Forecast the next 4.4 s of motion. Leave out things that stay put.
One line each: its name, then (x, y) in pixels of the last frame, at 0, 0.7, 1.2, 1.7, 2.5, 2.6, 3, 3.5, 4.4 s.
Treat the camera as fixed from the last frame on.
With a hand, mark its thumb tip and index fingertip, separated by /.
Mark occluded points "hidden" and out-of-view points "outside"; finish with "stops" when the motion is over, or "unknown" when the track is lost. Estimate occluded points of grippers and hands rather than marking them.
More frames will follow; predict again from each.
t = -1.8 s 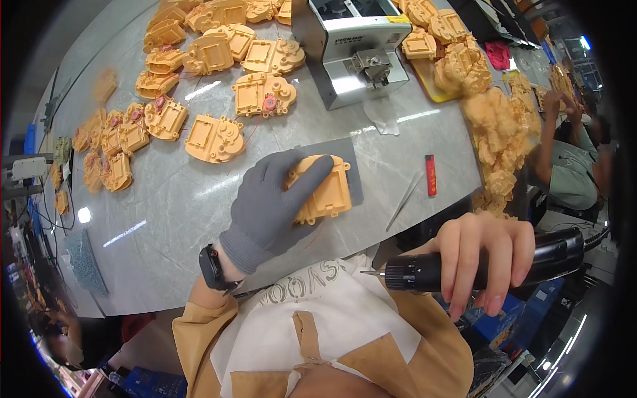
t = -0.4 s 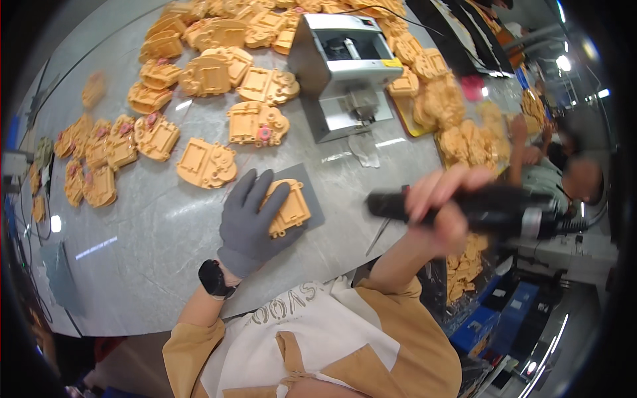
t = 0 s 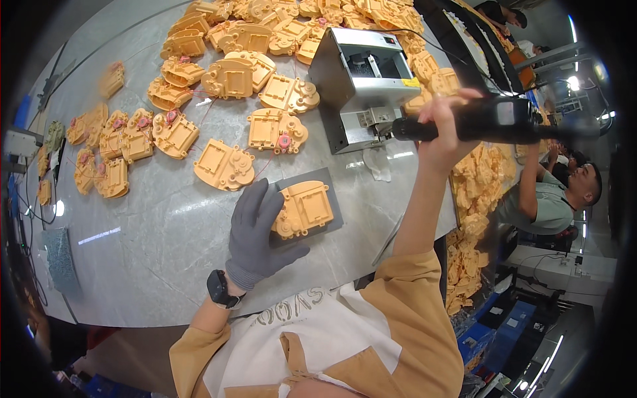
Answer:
black electric screwdriver: (470, 121) (470, 117) (436, 233) (406, 230) (385, 233) (384, 232) (463, 128) (385, 263) (361, 245)
left hand: (306, 246)/(285, 196) (300, 237)/(290, 196) (304, 236)/(296, 195) (305, 238)/(296, 196) (319, 219)/(324, 201) (319, 222)/(323, 201) (298, 242)/(289, 205) (303, 241)/(292, 201) (311, 242)/(297, 202)
right hand: (438, 96)/(460, 89) (436, 94)/(461, 80) (392, 224)/(433, 188) (359, 225)/(396, 194) (349, 226)/(389, 204) (345, 229)/(373, 195) (441, 99)/(467, 87) (354, 263)/(393, 233) (348, 250)/(384, 211)

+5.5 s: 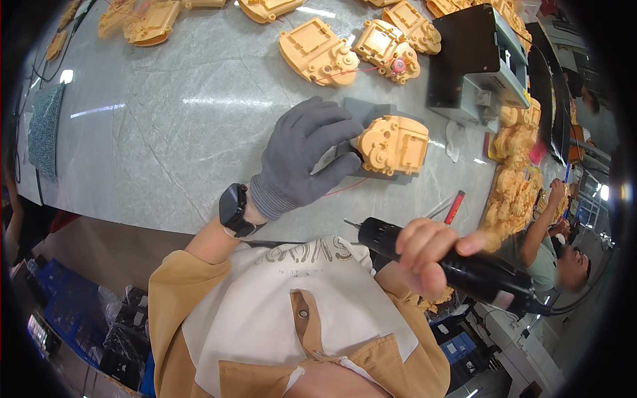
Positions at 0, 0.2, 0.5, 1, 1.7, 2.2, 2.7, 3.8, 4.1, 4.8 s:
black electric screwdriver: (450, 265) (469, 269) (481, 267) (486, 254) (487, 252) (487, 249) (488, 251) (487, 223) (479, 219) (417, 131)
left hand: (348, 160)/(354, 129) (345, 229)/(355, 204) (360, 237)/(364, 217) (366, 226)/(370, 208) (368, 229)/(380, 211) (369, 225)/(373, 210) (366, 227)/(371, 212) (377, 178)/(401, 134) (370, 189)/(392, 123) (240, 67)/(285, 51)
right hand: (425, 272)/(468, 246) (473, 291)/(511, 260) (504, 295)/(530, 259) (510, 278)/(532, 241) (511, 276)/(532, 241) (507, 275)/(531, 240) (504, 274)/(531, 238) (470, 214)/(513, 201) (463, 225)/(511, 201) (357, 95)/(405, 73)

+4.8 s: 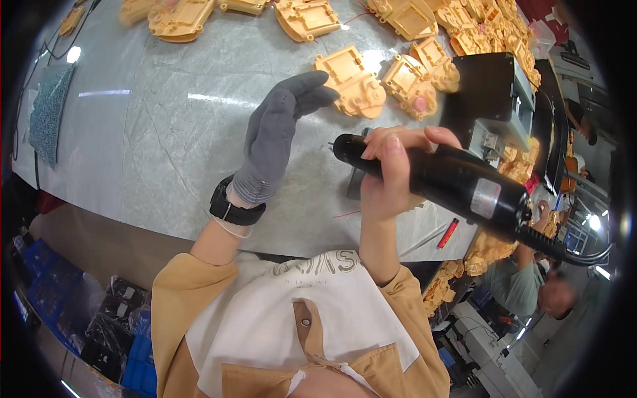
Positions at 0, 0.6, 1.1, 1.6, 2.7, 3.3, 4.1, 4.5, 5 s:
black electric screwdriver: (436, 177) (484, 266) (490, 276) (491, 280) (481, 258) (481, 251) (481, 246) (472, 260) (544, 211)
orange plastic toy housing: (408, 177) (407, 177) (410, 178) (410, 178) (406, 179) (406, 178) (405, 177) (404, 178) (440, 196)
left hand: (278, 89)/(319, 76) (368, 222)/(389, 178) (383, 233)/(394, 218) (384, 235)/(388, 225) (383, 204)/(404, 167) (387, 205)/(405, 168) (383, 206)/(404, 169) (381, 213)/(401, 169) (406, 206)/(461, 165)
right hand: (389, 137)/(434, 123) (509, 283)/(534, 253) (504, 289)/(527, 266) (501, 292)/(526, 268) (468, 247)/(503, 232) (468, 243)/(507, 227) (459, 230)/(496, 214) (435, 228)/(475, 226) (543, 177)/(560, 182)

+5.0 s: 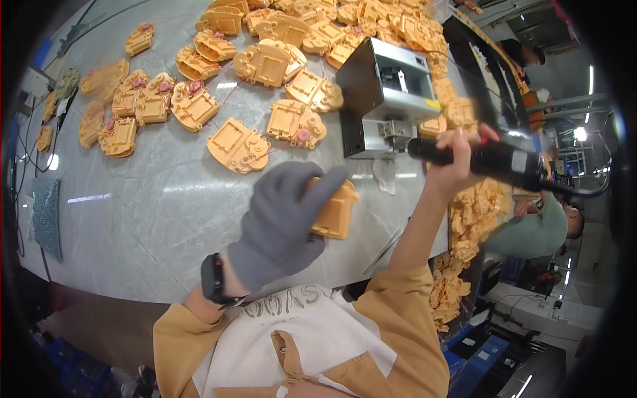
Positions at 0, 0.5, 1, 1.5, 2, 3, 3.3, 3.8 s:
black electric screwdriver: (478, 159) (470, 202) (423, 211) (402, 184) (396, 164) (471, 229) (475, 146) (480, 229)
orange plastic toy housing: (239, 145) (239, 145) (239, 145) (239, 145) (239, 145) (238, 149) (226, 149) (324, 219)
left hand: (312, 227)/(333, 171) (310, 230)/(310, 165) (319, 235)/(321, 181) (317, 235)/(316, 180) (323, 216)/(315, 167) (252, 150)/(229, 112) (249, 166)/(243, 119) (324, 242)/(366, 208)
right hand: (456, 127)/(482, 118) (458, 184)/(486, 163) (404, 199)/(448, 160) (359, 171)/(402, 152) (335, 162)/(366, 140) (468, 211)/(490, 198) (450, 121)/(472, 116) (466, 209)/(491, 192)

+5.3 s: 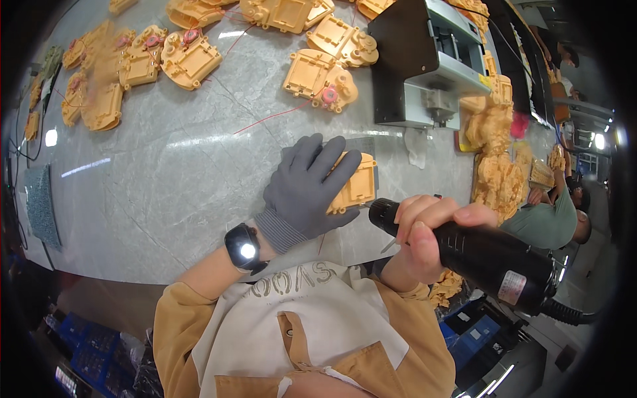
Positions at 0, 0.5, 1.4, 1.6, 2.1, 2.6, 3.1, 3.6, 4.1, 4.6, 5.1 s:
black electric screwdriver: (466, 250) (522, 223) (433, 277) (422, 270) (434, 269) (424, 281) (438, 262) (431, 256) (425, 265) stops
left hand: (349, 207)/(356, 154) (319, 216)/(328, 162) (331, 219)/(332, 161) (335, 216)/(332, 160) (337, 216)/(330, 159) (334, 215)/(331, 161) (338, 215)/(335, 171) stops
right hand: (411, 229)/(464, 217) (516, 200)/(550, 187) (383, 260)/(443, 245) (377, 256)/(431, 239) (403, 264)/(454, 240) (400, 276)/(446, 257) (426, 260)/(468, 235) (417, 253)/(459, 226) (402, 260)/(448, 236) (403, 262)/(450, 238) (405, 261)/(454, 242)

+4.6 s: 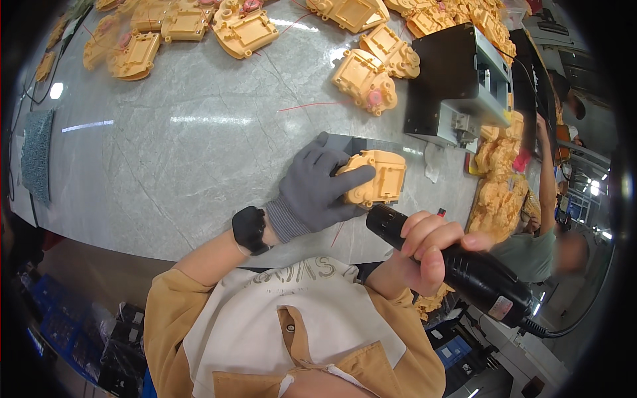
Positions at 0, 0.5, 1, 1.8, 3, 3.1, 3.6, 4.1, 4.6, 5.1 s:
black electric screwdriver: (452, 262) (454, 265) (453, 262) (456, 255) (514, 218) (521, 226) (507, 227) (527, 173) (495, 219) (482, 192)
left hand: (356, 210)/(371, 171) (357, 210)/(370, 171) (355, 209)/(370, 171) (356, 209)/(370, 170) (351, 207)/(357, 153) stops
right hand: (433, 257)/(475, 240) (436, 257)/(477, 245) (434, 255)/(476, 240) (422, 238)/(466, 225) (507, 187)/(536, 179) (517, 190)/(545, 189) (500, 196)/(530, 187) (518, 152)/(538, 155) (467, 188)/(514, 177) (434, 154)/(482, 153)

